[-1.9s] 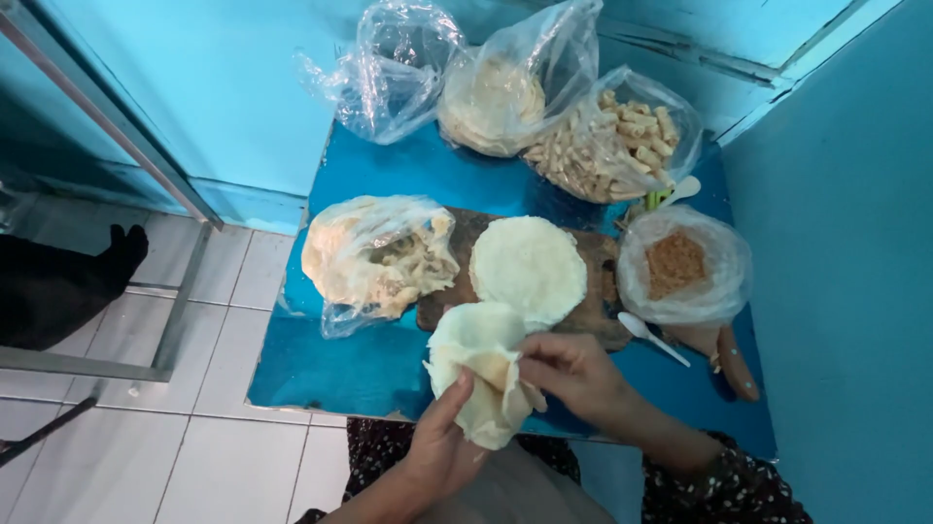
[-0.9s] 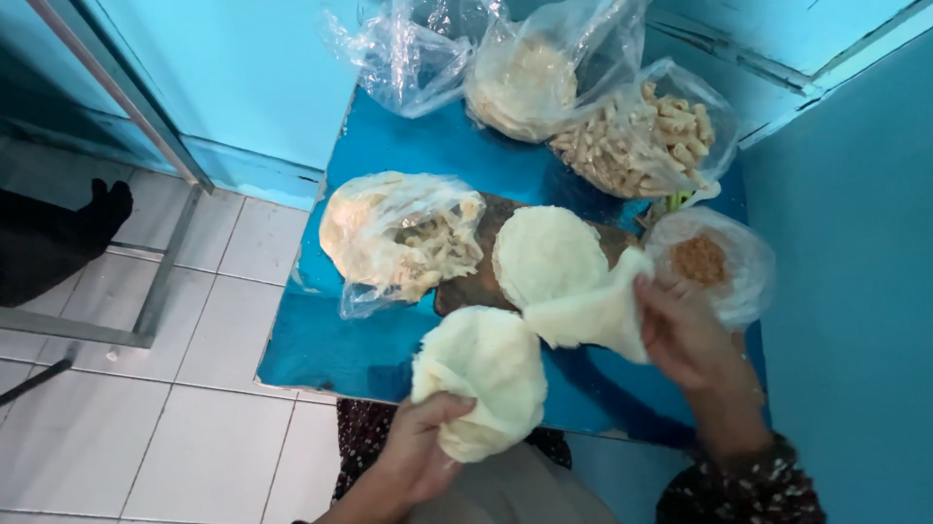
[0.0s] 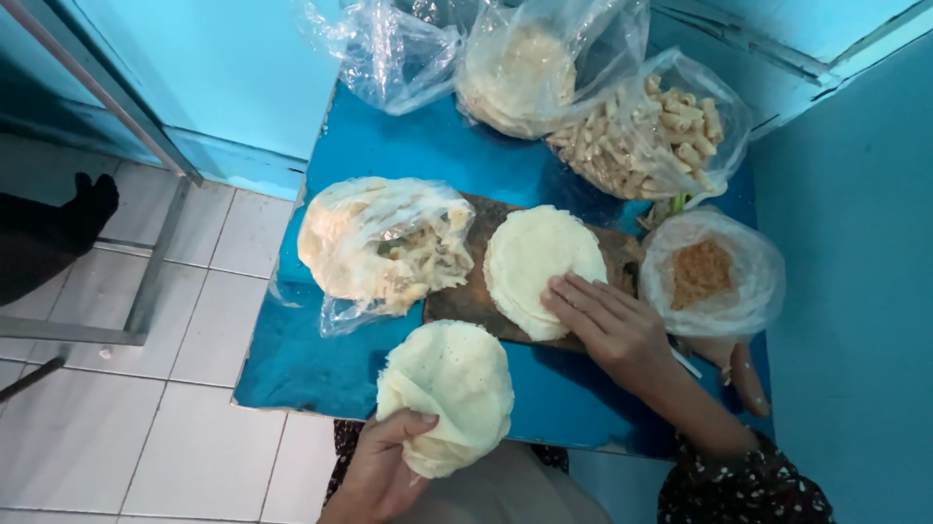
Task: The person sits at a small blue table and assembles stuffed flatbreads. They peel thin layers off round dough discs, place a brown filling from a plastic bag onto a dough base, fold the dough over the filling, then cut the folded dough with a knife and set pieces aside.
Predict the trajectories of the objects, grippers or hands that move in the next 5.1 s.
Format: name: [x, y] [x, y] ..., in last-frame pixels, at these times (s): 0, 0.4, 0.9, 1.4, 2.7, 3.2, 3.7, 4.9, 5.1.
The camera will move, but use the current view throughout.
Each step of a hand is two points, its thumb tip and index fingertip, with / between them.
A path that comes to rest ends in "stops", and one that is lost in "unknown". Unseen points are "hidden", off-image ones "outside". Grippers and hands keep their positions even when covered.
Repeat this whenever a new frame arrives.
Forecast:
small stack of round dough wrappers: [446, 396] [470, 369] [515, 423] [459, 445] [470, 411] [483, 420] [487, 428] [521, 403] [524, 410]
thin round dough sheet: [545, 269] [569, 279] [569, 279] [569, 279] hidden hidden hidden hidden hidden
thin round dough sheet: [449, 390] [474, 365] [553, 397] [673, 346] [582, 268] [595, 280] [603, 291] [598, 302] [598, 302]
thin round dough sheet: hidden hidden hidden [477, 471] [485, 412] [503, 430] [507, 446] [550, 442] [561, 422]
left hand: [428, 416]/[445, 370] [433, 386]/[474, 355] [522, 475]/[554, 440] [430, 506]/[471, 434] [446, 429]/[483, 383] [461, 451]/[499, 395] [465, 466]/[504, 414] [488, 437]/[565, 414] [556, 472]/[568, 421]
right hand: [572, 316]/[549, 291] [581, 323]/[574, 297] [615, 405]/[598, 396] [768, 338]/[727, 313] [595, 308]/[603, 301] [612, 322]/[613, 309] [607, 366]/[603, 343] [579, 499]/[583, 483] [598, 415]/[595, 411]

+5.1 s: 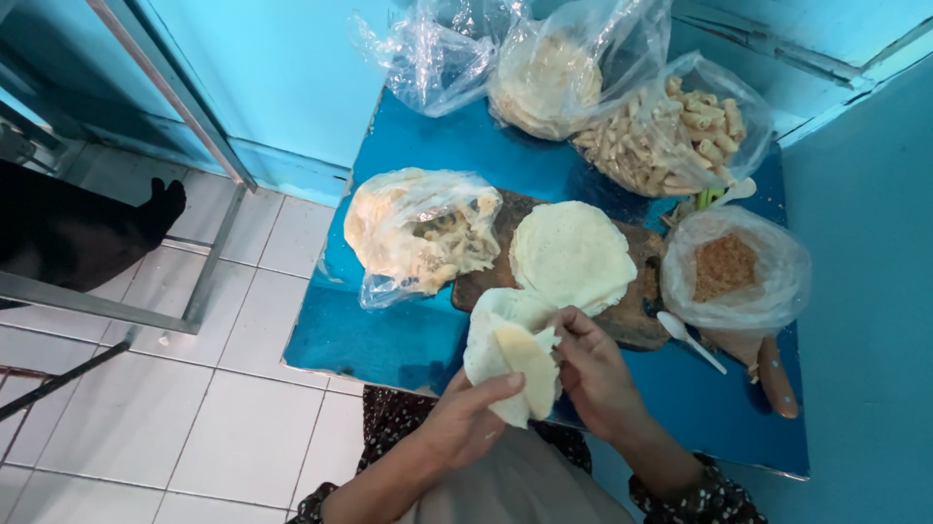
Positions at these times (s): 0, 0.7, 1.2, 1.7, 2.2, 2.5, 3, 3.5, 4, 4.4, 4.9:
small stack of round dough wrappers: [504, 354] [514, 396] [458, 380] [458, 372] [474, 363] [474, 346] [445, 343] stops
thin round dough sheet: [519, 338] [542, 346] [668, 306] [567, 204] [567, 211] [594, 215] [629, 219] [661, 230] [674, 239] [690, 239] [697, 241]
left hand: [505, 368]/[526, 339] [508, 396]/[525, 359] [442, 377]/[457, 345] [442, 360]/[456, 333] [474, 330]/[485, 314] [507, 322]/[503, 259] [616, 297]/[618, 256] [667, 272]/[661, 267] [676, 277]/[671, 272] [669, 316]/[681, 293] [670, 272]/[678, 248]
right hand: [554, 335]/[551, 333] [590, 314]/[571, 301] [695, 293]/[675, 257] [583, 229]/[571, 219] [586, 245]/[577, 233] [643, 240]/[640, 223] [678, 257]/[679, 249] [708, 253]/[706, 244] [721, 269]/[728, 259] [732, 279]/[731, 259] [748, 273]/[749, 259]

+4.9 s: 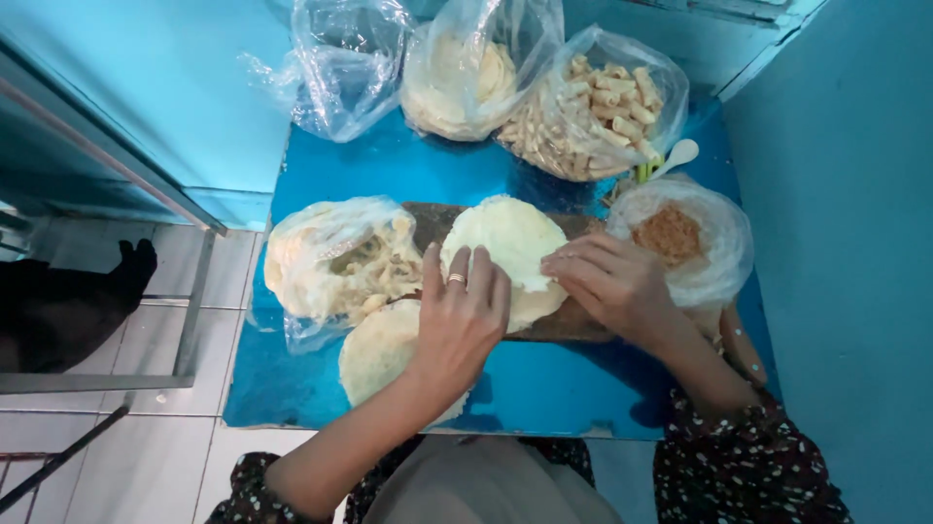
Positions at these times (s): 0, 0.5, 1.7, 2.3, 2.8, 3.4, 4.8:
thin round dough sheet: [512, 275] [512, 275] [512, 275] [512, 275] [512, 275] [512, 275] [497, 239]
thin round dough sheet: [504, 258] [504, 263] [500, 268] [503, 227] [507, 221] [445, 314] [432, 372]
left hand: [488, 291]/[489, 267] [459, 321]/[466, 290] [533, 422]/[532, 367] [523, 420]/[520, 367] [435, 419]/[388, 323] outside [387, 351]/[388, 313]
right hand: [557, 281]/[550, 269] [556, 307]/[538, 289] [546, 344]/[542, 334] [520, 221]/[520, 214] [503, 271]/[494, 256] outside [484, 211]/[484, 211]

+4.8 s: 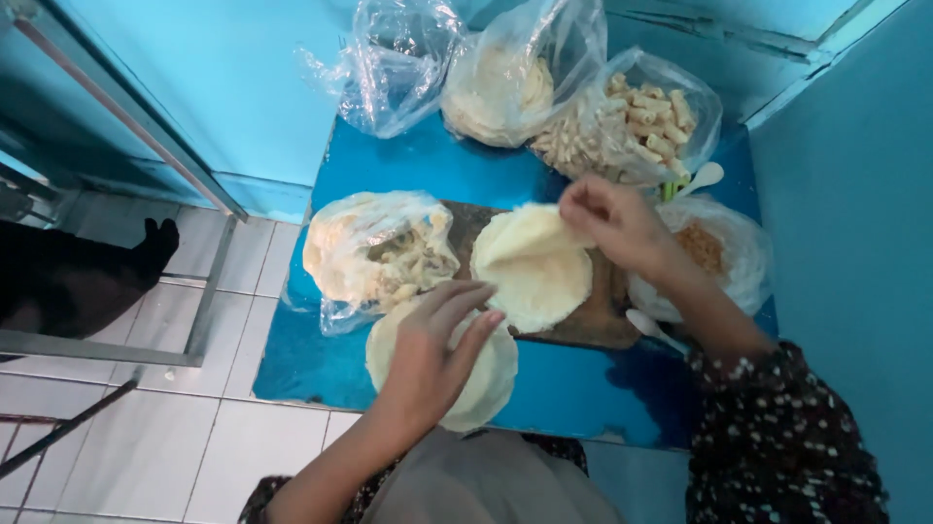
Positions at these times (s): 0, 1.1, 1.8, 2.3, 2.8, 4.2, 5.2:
thin round dough sheet: [531, 245] [408, 340] [609, 198] [548, 220] [527, 219] [580, 166] [484, 206]
thin round dough sheet: hidden hidden [526, 184] [447, 259] [376, 325] [381, 296] [367, 353]
left hand: [494, 322]/[488, 292] [101, 467]/[265, 310] [529, 235]/[536, 163] [517, 216]/[504, 138] [358, 364]/[374, 334] [342, 316]/[377, 306] [330, 397]/[382, 339]
right hand: [565, 211]/[563, 211] [424, 362]/[414, 330] [628, 179]/[625, 147] [568, 192]/[566, 163] [511, 233]/[513, 222] [625, 152]/[602, 165] [483, 252]/[475, 226]

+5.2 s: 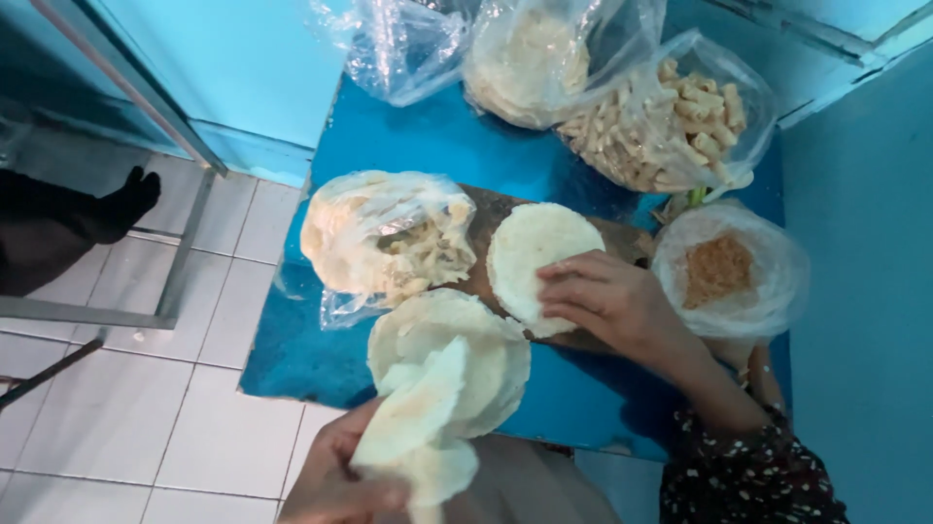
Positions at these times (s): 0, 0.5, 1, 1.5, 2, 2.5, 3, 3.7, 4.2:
thin round dough sheet: [545, 265] [566, 262] [579, 294] [558, 278] [550, 279] [550, 271] [565, 312] [464, 414] [581, 297]
thin round dough sheet: [418, 429] [536, 360] [504, 343] [374, 454] [362, 460] [374, 454] [446, 479] [414, 511] [528, 372]
left hand: [390, 494]/[427, 402] [517, 383]/[525, 368] [497, 336]/[487, 321] [348, 469]/[365, 443] [347, 463]/[368, 440] [360, 457]/[379, 437] [430, 447]/[462, 438] [400, 453]/[412, 422] [549, 320]/[535, 311]
right hand: [544, 320]/[539, 291] [612, 304]/[608, 297] [608, 252]/[613, 243] [589, 231]/[596, 222] [578, 248]/[579, 238] [564, 311]/[548, 282] [576, 269]/[563, 265] [496, 320]/[488, 321] [611, 258]/[606, 254]

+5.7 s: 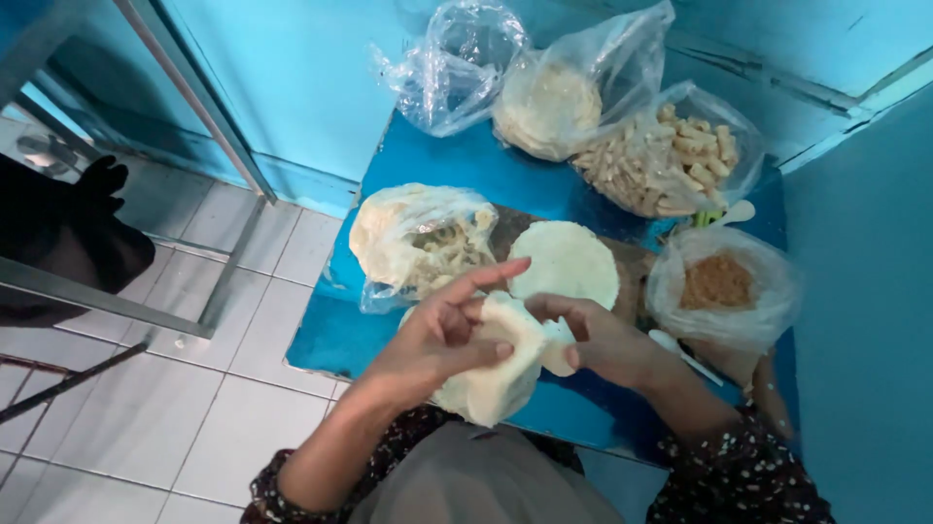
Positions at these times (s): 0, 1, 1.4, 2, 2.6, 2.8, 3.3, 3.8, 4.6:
thin round dough sheet: [507, 354] [564, 285] [569, 284] [568, 282] [564, 280] [560, 283] stops
torn piece of dough sheet: hidden hidden hidden hidden hidden hidden hidden [667, 466] [699, 450]
left hand: [508, 352]/[522, 262] [553, 282]/[578, 197] [537, 270]/[573, 207] [553, 281]/[563, 252] [538, 265]/[561, 229] [533, 250]/[563, 213] [575, 224]/[574, 213] [583, 230]/[578, 219] [633, 242]/[630, 236]
right hand: [566, 355]/[512, 306] [614, 265]/[628, 210] [613, 258]/[627, 211] [618, 250]/[628, 210] [618, 234]/[621, 201] [591, 249]/[589, 226] [599, 294]/[602, 288] [712, 430]/[733, 421] [729, 439]/[741, 433]

